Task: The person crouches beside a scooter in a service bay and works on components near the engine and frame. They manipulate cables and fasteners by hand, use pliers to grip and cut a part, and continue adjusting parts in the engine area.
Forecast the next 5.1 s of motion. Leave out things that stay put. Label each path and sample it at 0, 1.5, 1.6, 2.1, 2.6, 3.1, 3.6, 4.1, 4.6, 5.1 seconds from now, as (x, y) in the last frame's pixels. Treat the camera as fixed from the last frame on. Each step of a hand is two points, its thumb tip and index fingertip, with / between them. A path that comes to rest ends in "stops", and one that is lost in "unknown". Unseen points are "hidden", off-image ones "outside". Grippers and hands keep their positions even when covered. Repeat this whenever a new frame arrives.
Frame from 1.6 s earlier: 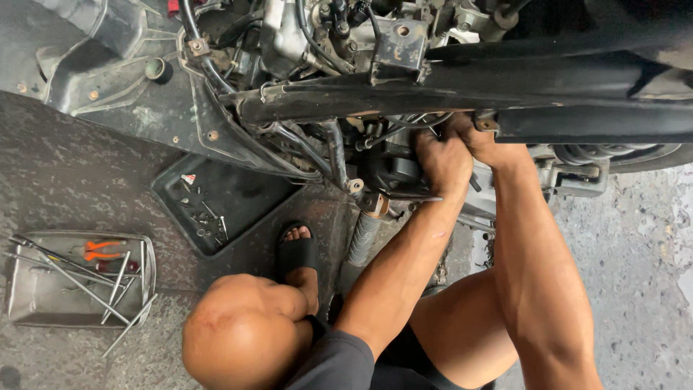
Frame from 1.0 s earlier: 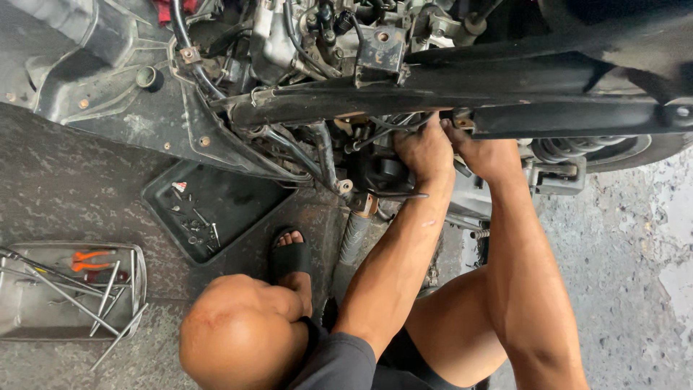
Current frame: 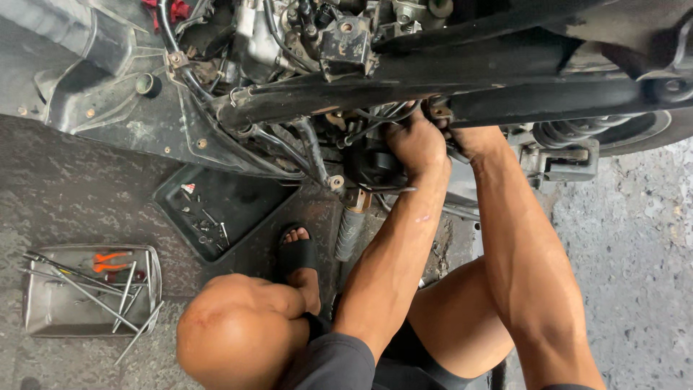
black cable with connector: (446, 139) (445, 132) (445, 128) (434, 199) (437, 195) (442, 195) (441, 194) (443, 192) (442, 193) (444, 198)
left hand: (412, 96)/(420, 97) (423, 100)/(423, 108) (422, 103)/(427, 111) (416, 102)/(428, 113) (409, 104)/(420, 112) (417, 108)/(432, 114) (406, 102)/(423, 112) (401, 108)/(412, 108) (409, 102)/(416, 110) (413, 108)/(422, 112)
right hand: (433, 101)/(434, 103) (445, 106)/(447, 105) (440, 100)/(440, 102) (432, 98)/(428, 98) (413, 93)/(412, 91) (430, 99)/(430, 95) (431, 83)/(430, 73) (421, 78)/(411, 73) (418, 87)/(414, 72) (434, 78)/(425, 70)

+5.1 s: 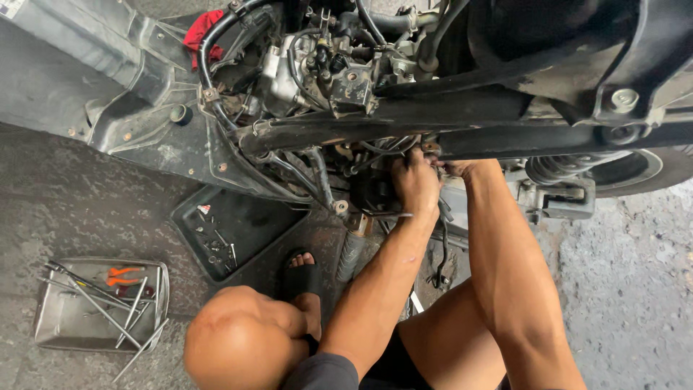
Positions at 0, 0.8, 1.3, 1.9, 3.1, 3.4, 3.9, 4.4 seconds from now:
black cable with connector: (444, 230) (443, 225) (444, 170) (441, 162) (434, 164) (443, 161) (451, 172) (440, 157)
left hand: (416, 145)/(424, 149) (418, 153)/(426, 151) (431, 147)/(440, 153) (427, 135)/(434, 146) (440, 154)/(437, 145) (425, 151)/(417, 147) (421, 144)/(422, 145) (423, 143)/(422, 134)
right hand: (435, 120)/(426, 112) (424, 141)/(424, 142) (494, 177)/(491, 195) (521, 208)/(543, 221) (446, 140)/(445, 134) (446, 121)/(444, 116) (437, 142)/(437, 135) (433, 143)/(432, 134)

